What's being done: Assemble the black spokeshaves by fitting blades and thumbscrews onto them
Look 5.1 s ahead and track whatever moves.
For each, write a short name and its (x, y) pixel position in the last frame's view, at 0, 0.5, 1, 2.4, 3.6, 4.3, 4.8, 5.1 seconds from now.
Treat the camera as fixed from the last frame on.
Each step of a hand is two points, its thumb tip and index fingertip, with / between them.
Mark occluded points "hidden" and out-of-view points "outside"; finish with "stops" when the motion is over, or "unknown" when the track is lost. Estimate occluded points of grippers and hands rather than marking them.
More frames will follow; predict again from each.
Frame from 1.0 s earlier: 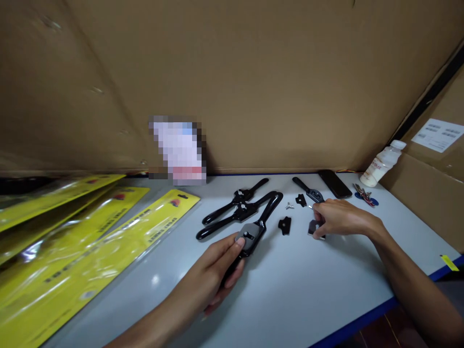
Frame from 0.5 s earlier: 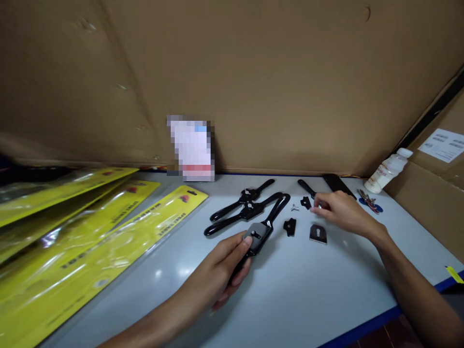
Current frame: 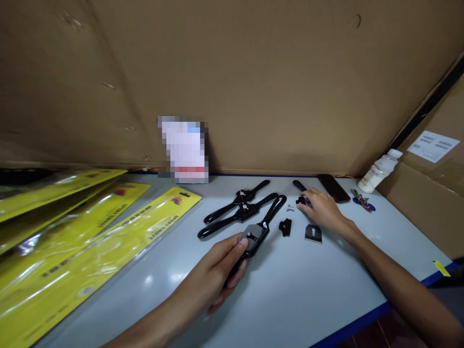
black spokeshave with blade: (253, 238) (254, 238) (259, 242) (256, 237) (257, 238) (257, 239) (257, 239) (263, 246)
black cap plate: (301, 201) (304, 192) (269, 231) (252, 233) (252, 234) (253, 234) (252, 235) (260, 243)
small silver thumbscrew: (290, 208) (290, 208) (290, 208) (290, 208) (298, 210) (301, 216) (306, 215) (280, 236)
left hand: (261, 238)/(243, 259) (259, 236)/(241, 259) (265, 239)/(255, 257) (262, 239)/(243, 255) (259, 240)/(242, 257) (262, 241)/(241, 258) (261, 242)/(243, 257) (266, 248)/(251, 263)
right hand: (299, 203)/(299, 199) (302, 197)/(307, 198) (273, 227)/(276, 225) (301, 208)/(298, 208) (301, 213)/(298, 213) (306, 217)/(302, 219) (313, 218)/(310, 221) (285, 235)/(287, 238)

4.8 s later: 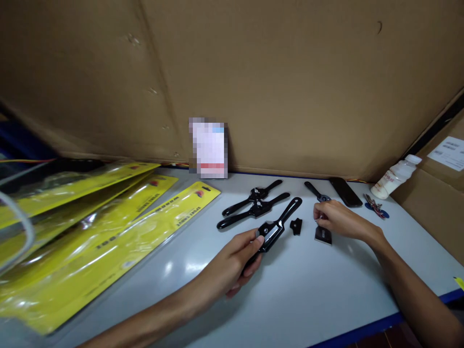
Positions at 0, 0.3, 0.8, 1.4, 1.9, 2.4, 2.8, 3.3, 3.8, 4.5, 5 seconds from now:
black spokeshave with blade: (270, 235) (275, 242) (273, 245) (272, 249) (273, 251) (272, 250) (272, 249) (275, 247) (273, 251) stops
black cap plate: (266, 230) (273, 239) (272, 241) hidden hidden hidden (271, 247) (274, 244) hidden hidden hidden
small silver thumbscrew: (316, 217) (293, 233) (277, 237) hidden hidden hidden (272, 242) (273, 240) hidden hidden hidden
left hand: (274, 237)/(256, 251) (278, 244)/(263, 257) (276, 244)/(268, 254) (274, 245)/(270, 253) (277, 246)/(280, 248) (269, 244)/(278, 249) (271, 247)/(275, 251) (275, 249)/(279, 238) stops
right hand: (324, 220)/(320, 223) (297, 233)/(299, 236) (279, 235)/(272, 238) (279, 238)/(266, 247) (272, 237)/(267, 248) (272, 232)/(279, 244) (274, 243)/(271, 242) (278, 236)/(274, 239) (270, 242)/(277, 249) (279, 239)/(266, 241) (277, 242)/(272, 247)

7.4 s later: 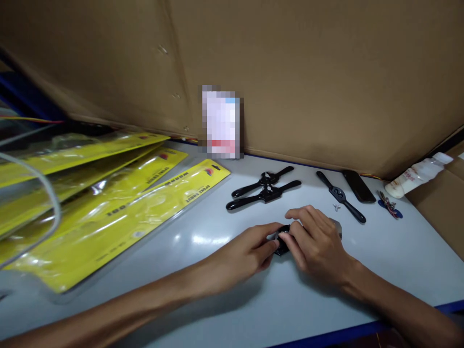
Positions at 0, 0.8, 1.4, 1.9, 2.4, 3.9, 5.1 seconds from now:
black spokeshave with blade: (283, 242) (289, 243) (290, 248) (289, 254) (289, 255) (275, 207) (275, 208)
black spokeshave body: (337, 194) (337, 194) (337, 194) (337, 194) (337, 194) (337, 194) (311, 241)
black cap plate: hidden (287, 241) (288, 246) (287, 252) (287, 253) hidden hidden
slotted steel blade: (337, 228) hidden hidden hidden hidden (331, 231) (346, 234)
small silver thumbscrew: (285, 240) (287, 238) (287, 243) (288, 249) (288, 250) hidden hidden
left hand: (286, 244)/(286, 249) (292, 240)/(292, 250) (291, 250)/(281, 265) (287, 255)/(281, 274) (287, 254)/(278, 274) (263, 218)/(270, 205) (280, 254)/(287, 234)
right hand: (284, 231)/(286, 239) (297, 225)/(300, 234) (297, 245)/(299, 248) (292, 247)/(321, 254) (293, 251)/(312, 261) (332, 239)/(330, 226) (332, 240)/(336, 244)

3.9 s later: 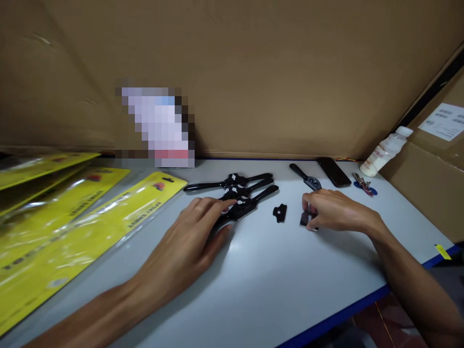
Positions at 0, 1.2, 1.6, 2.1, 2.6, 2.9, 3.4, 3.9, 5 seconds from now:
black spokeshave with blade: (241, 209) (229, 212) stops
black spokeshave body: (312, 183) (280, 238) (249, 232) (237, 222) (243, 227) (246, 232) (246, 234) (242, 227) (255, 241)
black cap plate: (280, 213) (280, 213) (280, 213) (280, 213) (280, 213) (280, 213) (280, 213) (280, 213) (274, 257)
slotted steel blade: (308, 220) (311, 225) (311, 225) (306, 222) (264, 231) (255, 248) (239, 231) (237, 224) (250, 239)
left hand: (229, 223)/(238, 206) (246, 260)/(256, 235) (249, 233)/(231, 275) (242, 224)/(237, 254) (243, 223)/(240, 257) (246, 225)/(240, 258) (253, 233)/(249, 258) (243, 225)/(236, 253) (255, 233)/(241, 261)
right hand: (310, 228)/(308, 216) (299, 233)/(308, 235) (295, 185)/(299, 195) (308, 230)/(309, 213) (255, 241)/(281, 236) (250, 247)/(263, 247) (255, 240)/(260, 235) (298, 200)/(298, 200) (277, 251)/(271, 250)

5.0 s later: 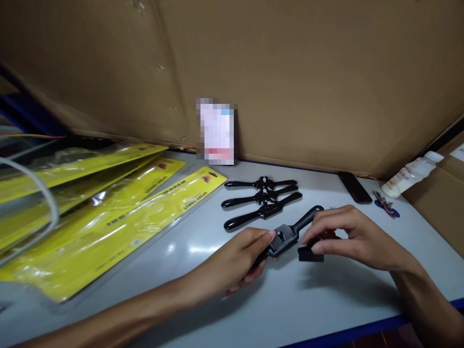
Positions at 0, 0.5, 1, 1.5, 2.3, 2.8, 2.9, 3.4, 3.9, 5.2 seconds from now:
black spokeshave body: (283, 240) (284, 249) (285, 245) (284, 246) (286, 247) (284, 246) (284, 245) (280, 249) (280, 250) (282, 253)
black cap plate: (310, 253) (283, 244) (283, 239) (284, 239) (285, 243) (283, 244) (283, 243) hidden hidden hidden
small silver thumbscrew: (333, 209) (333, 209) (333, 209) (333, 209) (285, 237) (283, 237) (283, 237) hidden hidden hidden
left hand: (286, 232)/(269, 256) (290, 236)/(271, 262) (293, 238)/(267, 261) (287, 240)/(267, 259) (293, 239)/(264, 264) (293, 238)/(265, 264) (293, 237)/(266, 263) (290, 241)/(273, 255) (288, 246)/(278, 253) (288, 249)/(275, 261)
right hand: (308, 250)/(302, 249) (282, 234)/(278, 240) (309, 198)/(308, 205) (333, 202)/(337, 207) (283, 232)/(280, 239) (284, 230)/(280, 238) (283, 231)/(281, 239) (280, 239)/(280, 249) (286, 238)/(284, 250) (281, 246)/(277, 245)

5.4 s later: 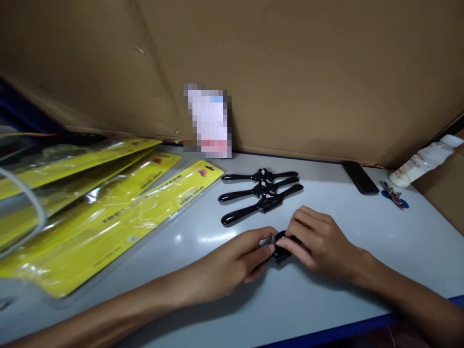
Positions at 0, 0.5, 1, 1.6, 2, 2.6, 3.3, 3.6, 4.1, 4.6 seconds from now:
left hand: (291, 246)/(273, 257) (285, 248)/(273, 261) (280, 251)/(273, 263) (282, 248)/(273, 256) (280, 246)/(273, 253) (279, 246)/(277, 254) (284, 244)/(281, 250) (282, 247)/(279, 255) (282, 249)/(280, 256) (285, 249)/(283, 251)
right hand: (279, 238)/(286, 242) (293, 226)/(290, 232) (279, 247)/(289, 247) (293, 239)/(282, 248) (282, 240)/(283, 240) (279, 244)/(281, 239) (285, 243)/(276, 245) (282, 242)/(283, 248) (283, 234)/(280, 242) (285, 234)/(282, 244)

